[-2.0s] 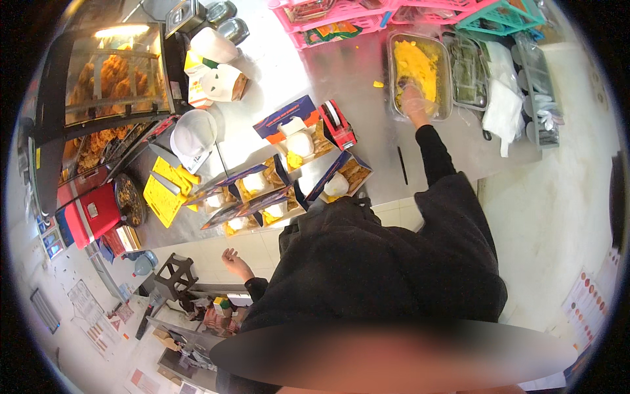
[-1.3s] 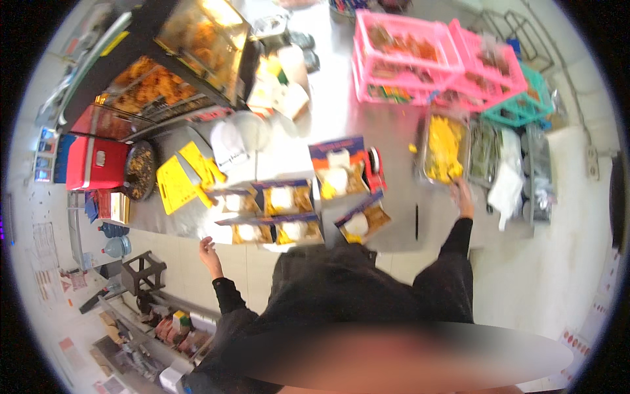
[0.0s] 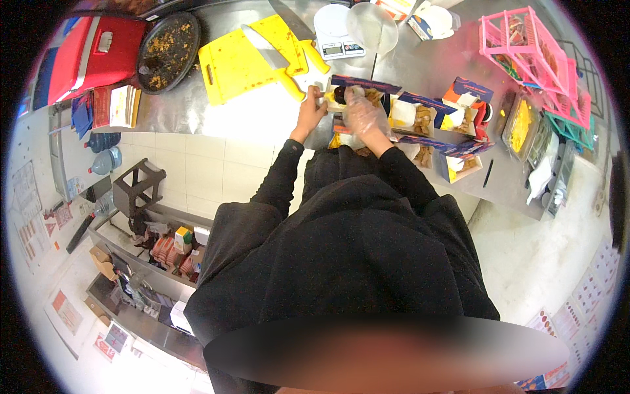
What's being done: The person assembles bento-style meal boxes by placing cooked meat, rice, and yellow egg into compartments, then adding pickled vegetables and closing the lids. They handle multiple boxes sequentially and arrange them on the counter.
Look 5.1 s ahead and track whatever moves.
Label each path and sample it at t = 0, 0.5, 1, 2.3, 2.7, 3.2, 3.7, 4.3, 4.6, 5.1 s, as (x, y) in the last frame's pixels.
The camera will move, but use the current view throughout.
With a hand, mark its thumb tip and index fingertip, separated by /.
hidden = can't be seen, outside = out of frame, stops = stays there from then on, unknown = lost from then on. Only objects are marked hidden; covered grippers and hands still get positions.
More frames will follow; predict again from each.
black food scoop: (342, 95) (396, 98) (510, 142) (512, 131) stops
green sauce packet: hidden hidden hidden hidden (545, 156) (487, 107) (469, 119) stops
green sauce packet: hidden hidden hidden hidden hidden (496, 117) (490, 161) (470, 159) (460, 159) (460, 159)
green sauce packet: hidden hidden hidden hidden hidden (469, 170) (390, 138) (393, 143) hidden hidden
green sauce packet: hidden hidden hidden hidden hidden hidden (492, 159) (417, 117) (409, 117) (409, 117)
left hand: (325, 103)/(319, 92) (319, 105)/(319, 96) (280, 92)/(276, 85) (494, 96)/(493, 77) (524, 139)/(524, 131) (465, 175)/(459, 156) (390, 141)/(380, 132) (401, 154)/(394, 141) (392, 145)/(385, 132) (401, 161)/(400, 151)
right hand: (342, 120)/(352, 92) (415, 108)/(411, 107) (510, 144)/(507, 143) (523, 139)/(530, 149) (550, 156)/(549, 152) (496, 124)/(493, 117) (492, 169)/(488, 165) (437, 133)/(439, 120) (508, 131)/(506, 127) (519, 138)/(522, 139)

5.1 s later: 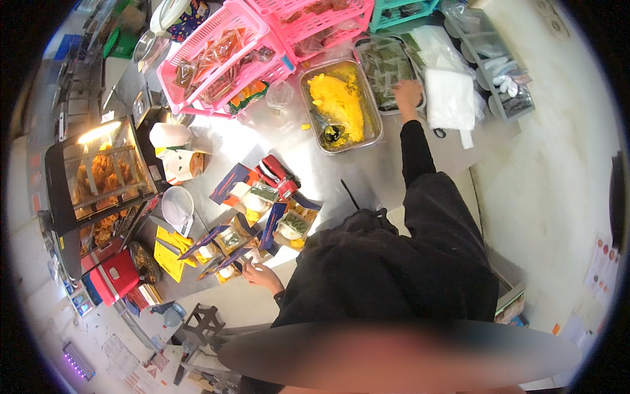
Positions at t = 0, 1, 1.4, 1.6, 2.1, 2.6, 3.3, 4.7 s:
white printed order slip: hidden hidden hidden hidden (72, 268) (98, 295) (105, 309) (364, 169)
black pen: (350, 194) (350, 194) hidden hidden hidden hidden hidden (420, 170)
left hand: (256, 264)/(250, 259) (261, 325)/(255, 322) (245, 330)/(242, 327) (180, 303)/(178, 301) (69, 266)/(72, 268) (103, 291)/(94, 283) (113, 303)/(103, 298) (364, 180)/(355, 165)
right hand: (388, 91)/(396, 86) (207, 240)/(208, 236) (239, 248)/(236, 242) (249, 254)/(247, 253) (186, 275)/(189, 274) (123, 230)/(117, 229) (142, 198)/(133, 193) (419, 166)/(416, 160)

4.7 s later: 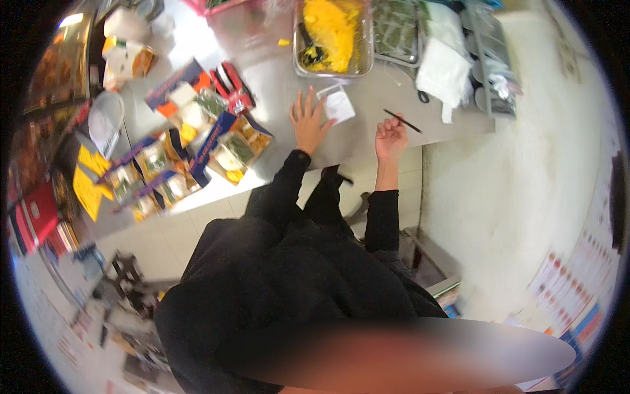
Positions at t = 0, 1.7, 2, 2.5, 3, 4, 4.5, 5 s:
blue and orange meal box: (236, 148) (236, 148) (236, 148) (236, 148) (233, 144) (252, 140) (247, 132) (263, 135)
black pen: (402, 121) (356, 113) (361, 112) (346, 108) (365, 101) stops
right hand: (396, 120)/(395, 114) (347, 99)/(347, 105) (347, 100)/(348, 106) (350, 106)/(343, 97) (235, 121)/(225, 101) (273, 120)/(265, 105) (266, 145)/(240, 131) (275, 149)/(231, 134)

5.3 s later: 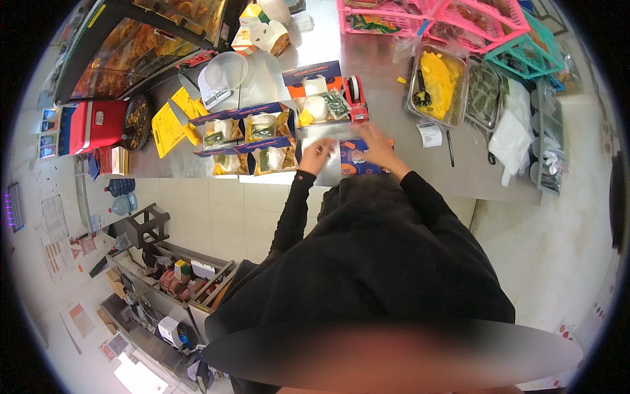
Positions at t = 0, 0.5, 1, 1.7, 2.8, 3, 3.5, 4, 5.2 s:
blue and orange meal box: (318, 97) (318, 96) (331, 104) (337, 104) (348, 104) (348, 102) (346, 105) (343, 102) (371, 152)
red tape dispenser: (356, 98) (355, 98) (385, 73) stops
green sauce packet: (335, 104) (335, 104) (346, 110) (342, 115) (351, 107) (353, 106) hidden hidden hidden
left hand: (327, 147)/(334, 143) (302, 86)/(278, 77) (312, 94)/(299, 77) (307, 93)/(313, 78) (327, 118)/(332, 103) (320, 102)/(325, 89) (327, 131)/(336, 113) (349, 137)/(346, 118) (262, 189)/(255, 181)
right hand: (359, 152)/(358, 123) (352, 124)/(371, 108) (364, 106)/(379, 98) (356, 80)/(366, 62) (371, 109)/(367, 97) (376, 99)/(366, 83) (370, 125)/(361, 107) (355, 118)/(322, 91) (372, 170)/(350, 139)

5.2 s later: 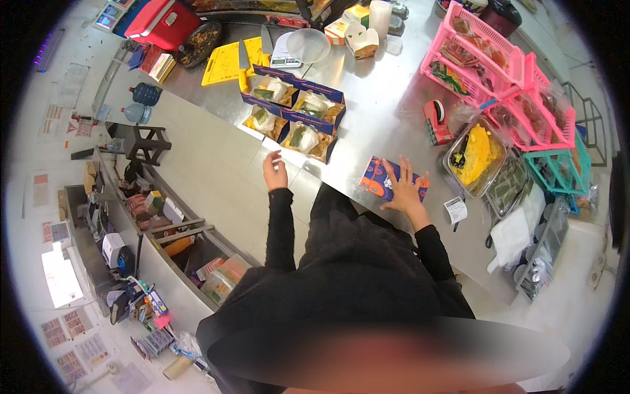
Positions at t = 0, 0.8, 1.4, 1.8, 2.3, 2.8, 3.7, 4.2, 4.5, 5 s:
blue and orange meal box: (308, 138) (312, 135) (318, 150) (320, 148) (323, 148) (313, 150) (396, 158) stops
blue and orange meal box: (318, 104) (318, 104) (318, 104) (318, 104) (318, 104) (318, 104) (347, 110) (371, 107) (377, 104) (374, 111)
green sauce packet: (312, 110) (312, 110) (312, 110) (312, 110) (312, 110) (312, 110) (349, 116) (366, 119) (368, 119) hidden
left hand: (280, 161)/(278, 151) (302, 121)/(303, 107) (308, 141)/(313, 131) (301, 154)/(313, 146) (315, 183)/(326, 166) (292, 152)/(302, 150) (355, 95)/(351, 93) (352, 102)/(341, 90) (363, 95)/(354, 73) (358, 104)/(361, 97)
right hand: (385, 198)/(383, 160) (351, 148)/(358, 132) (349, 165)/(348, 149) (340, 180)/(339, 163) (326, 170)/(322, 132) (313, 170)/(319, 134) (370, 134)/(396, 112) (391, 112)/(402, 96) (394, 107)/(406, 90) (396, 119)/(395, 102)

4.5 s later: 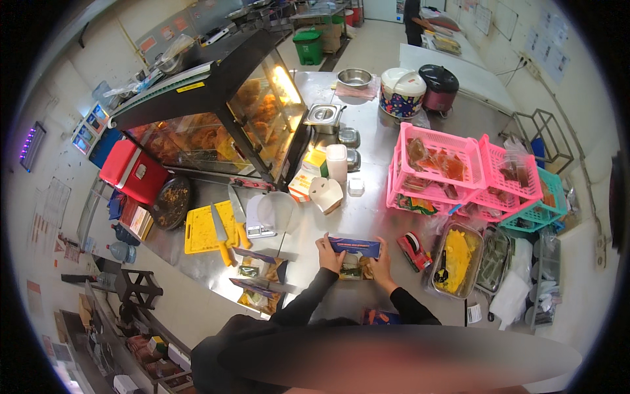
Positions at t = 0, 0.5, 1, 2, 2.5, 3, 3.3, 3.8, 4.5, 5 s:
blue and orange meal box: (355, 258) (355, 263) (354, 253) (353, 252) (383, 282) (396, 329) stops
blue and orange meal box: (259, 296) (259, 296) (259, 296) (259, 296) (259, 296) (280, 301) (310, 308) (313, 297) (316, 297) (319, 298)
left hand: (341, 251)/(327, 234) (338, 260)/(339, 251) (334, 249)/(339, 243) (342, 283)/(347, 267) (224, 266)/(218, 264) (252, 271)/(260, 276) (294, 290)/(292, 279) (300, 276)/(306, 262) (309, 283)/(312, 275) (303, 299)/(315, 293)
right hand: (371, 254)/(379, 236) (376, 265)/(371, 251) (376, 257)/(372, 242) (352, 267)/(339, 238) (395, 303)/(369, 264) (362, 344)/(357, 317) (328, 308)/(341, 289) (349, 292)/(354, 278) (348, 298)/(344, 284) (338, 318)/(336, 302)

